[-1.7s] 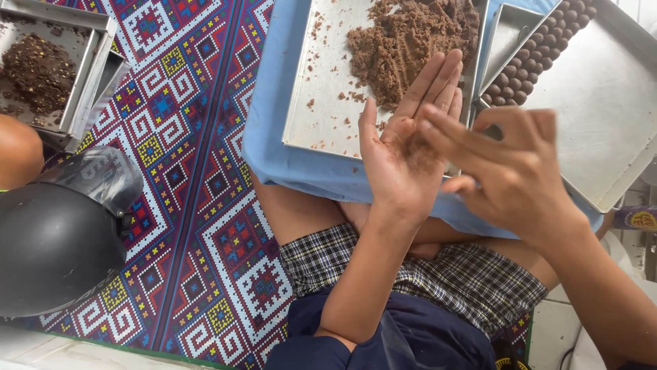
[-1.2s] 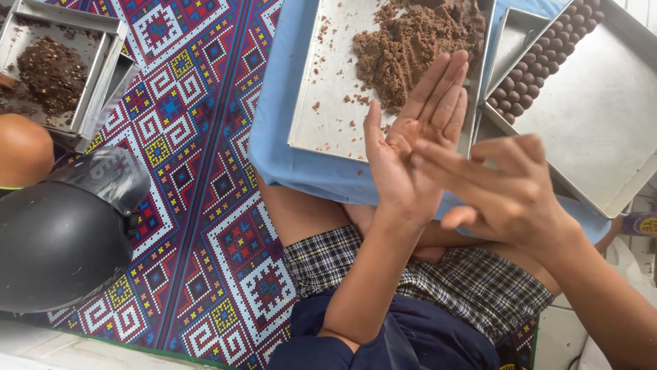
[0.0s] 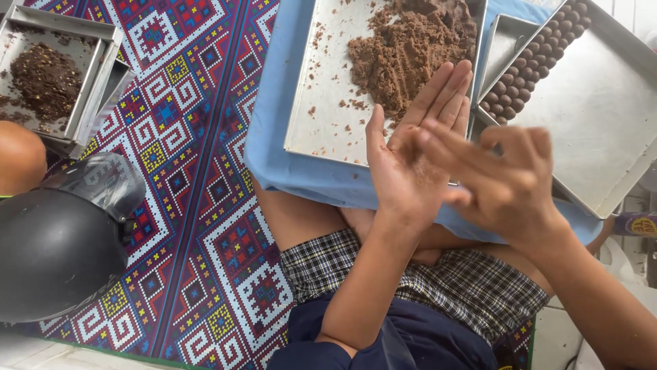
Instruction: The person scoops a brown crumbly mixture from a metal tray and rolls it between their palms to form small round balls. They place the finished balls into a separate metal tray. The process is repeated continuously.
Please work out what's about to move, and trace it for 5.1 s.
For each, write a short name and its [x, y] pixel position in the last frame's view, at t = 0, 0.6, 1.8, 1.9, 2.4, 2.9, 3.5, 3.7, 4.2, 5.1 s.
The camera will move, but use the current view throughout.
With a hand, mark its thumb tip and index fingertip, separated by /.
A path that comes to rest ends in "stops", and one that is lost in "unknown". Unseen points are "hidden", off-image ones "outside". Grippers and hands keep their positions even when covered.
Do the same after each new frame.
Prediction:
small brown dough ball: [413, 152] hidden [423, 150] [422, 152] [426, 152] [431, 152] [429, 157] [427, 158] [430, 154] [425, 150]
left hand: [377, 100]/[450, 71] [377, 98]/[445, 68] [382, 98]/[450, 69] [382, 98]/[450, 69] [385, 101]/[454, 71] [385, 98]/[457, 69] [393, 99]/[457, 73] [393, 100]/[456, 73] [398, 102]/[463, 78] [396, 106]/[460, 81]
right hand: [441, 199]/[425, 139] [423, 225]/[412, 152] [447, 155]/[437, 131] [443, 161]/[431, 137] [436, 149]/[421, 146] [437, 159]/[438, 137] [457, 165]/[432, 149] [463, 161]/[434, 149] [445, 163]/[429, 139] [447, 144]/[426, 141]

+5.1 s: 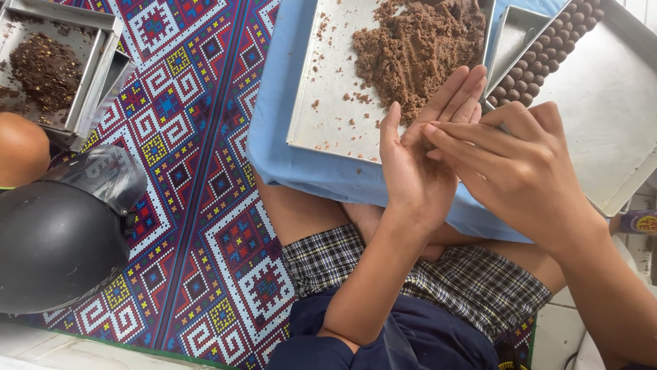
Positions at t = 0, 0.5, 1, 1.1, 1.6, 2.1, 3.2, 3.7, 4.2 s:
small brown dough ball: [429, 145] [427, 144] [430, 144] [430, 144] [433, 145] [481, 115] hidden hidden hidden
left hand: [400, 100]/[466, 73] [399, 100]/[464, 73] [401, 99]/[466, 73] [398, 101]/[464, 72] [399, 98]/[463, 72] [400, 96]/[464, 74] [369, 97]/[422, 69] [367, 93]/[417, 65] [313, 85]/[349, 51]
right hand: [452, 139]/[430, 136] [450, 142]/[430, 136] [455, 135]/[434, 134] [451, 137]/[433, 135] [453, 142]/[435, 126] [486, 115]/[487, 104] [619, 10]/[631, 39] unknown

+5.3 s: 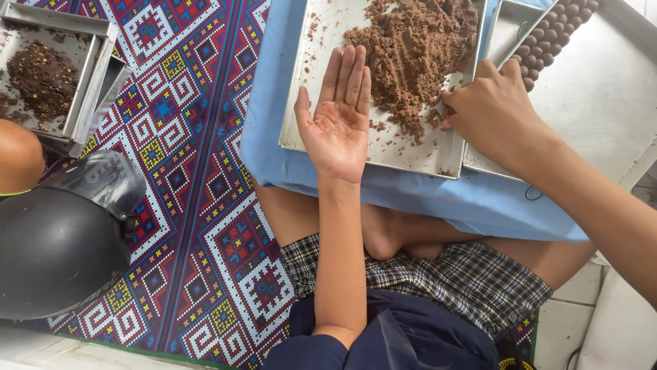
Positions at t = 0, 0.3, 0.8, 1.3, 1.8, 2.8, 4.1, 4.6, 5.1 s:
small lump of brown crumbly dough: hidden hidden hidden hidden hidden hidden [428, 100] [399, 140] [402, 131]
left hand: [303, 86]/[339, 51] [303, 86]/[337, 53] [303, 87]/[337, 53] [305, 86]/[340, 52] [305, 87]/[339, 53] [309, 86]/[341, 53] [320, 86]/[358, 53] [372, 85]/[424, 58] [384, 77]/[437, 56]
right hand: [445, 119]/[460, 113] [472, 105]/[467, 124] [474, 114]/[463, 126] [464, 106]/[457, 116] [452, 90]/[450, 86] [415, 125]/[431, 136] [430, 102]/[426, 95] [412, 139]/[403, 136] [441, 135]/[407, 124]

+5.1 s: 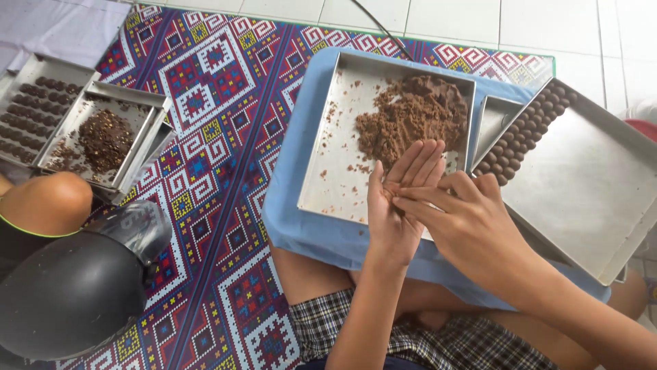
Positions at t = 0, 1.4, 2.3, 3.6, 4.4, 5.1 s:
small lump of brown crumbly dough: [396, 206] [396, 165] [358, 169] [366, 175] stops
left hand: [380, 161]/[423, 145] [387, 131]/[413, 110] [338, 136]/[348, 111] [346, 143]/[359, 119] stops
right hand: [429, 211]/[399, 202] [421, 182]/[409, 163] [419, 165]/[414, 146] [428, 145]/[426, 137] [425, 174]/[426, 172] [416, 179]/[417, 176]

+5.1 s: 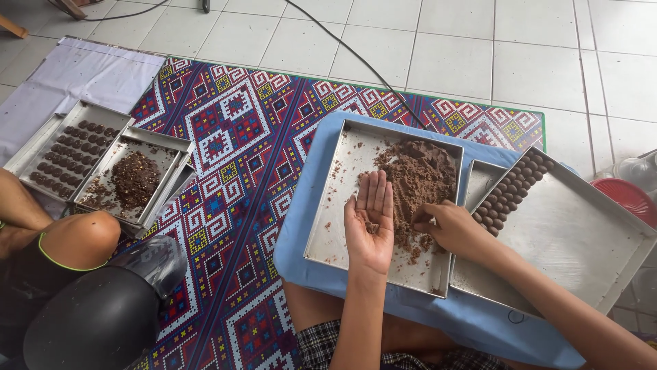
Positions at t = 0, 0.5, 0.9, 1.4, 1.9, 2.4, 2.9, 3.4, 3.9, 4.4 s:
small lump of brown crumbly dough: [371, 225] [377, 227] [375, 226] [399, 224] [398, 233] [398, 234] [399, 234] [396, 234] stops
left hand: [354, 195]/[365, 176] [362, 197]/[374, 178] [360, 198]/[372, 179] [379, 198]/[397, 180] [385, 200]/[404, 183] [384, 201]/[407, 185] [384, 196]/[414, 181] [382, 196]/[418, 182] [389, 197]/[422, 185] [387, 200]/[418, 186]
right hand: [415, 226]/[417, 223] [422, 222]/[420, 213] [424, 219]/[422, 212] [412, 226]/[410, 220] [410, 234]/[402, 228] [407, 242]/[398, 239] [402, 241]/[397, 233] [402, 239]/[393, 230] [399, 239]/[393, 234] [400, 237]/[387, 233]

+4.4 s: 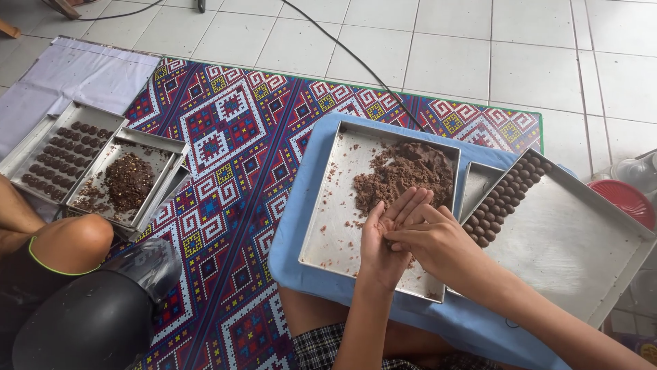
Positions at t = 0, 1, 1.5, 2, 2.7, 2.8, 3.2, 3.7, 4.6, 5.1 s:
right hand: [397, 241]/[384, 237] [396, 244]/[385, 239] [401, 245]/[387, 245] [394, 250]/[388, 244] [395, 244]/[392, 240] [393, 243]/[390, 235] [406, 243]/[387, 234] [415, 250]/[388, 238] [397, 244]/[385, 235] [398, 244]/[393, 240]

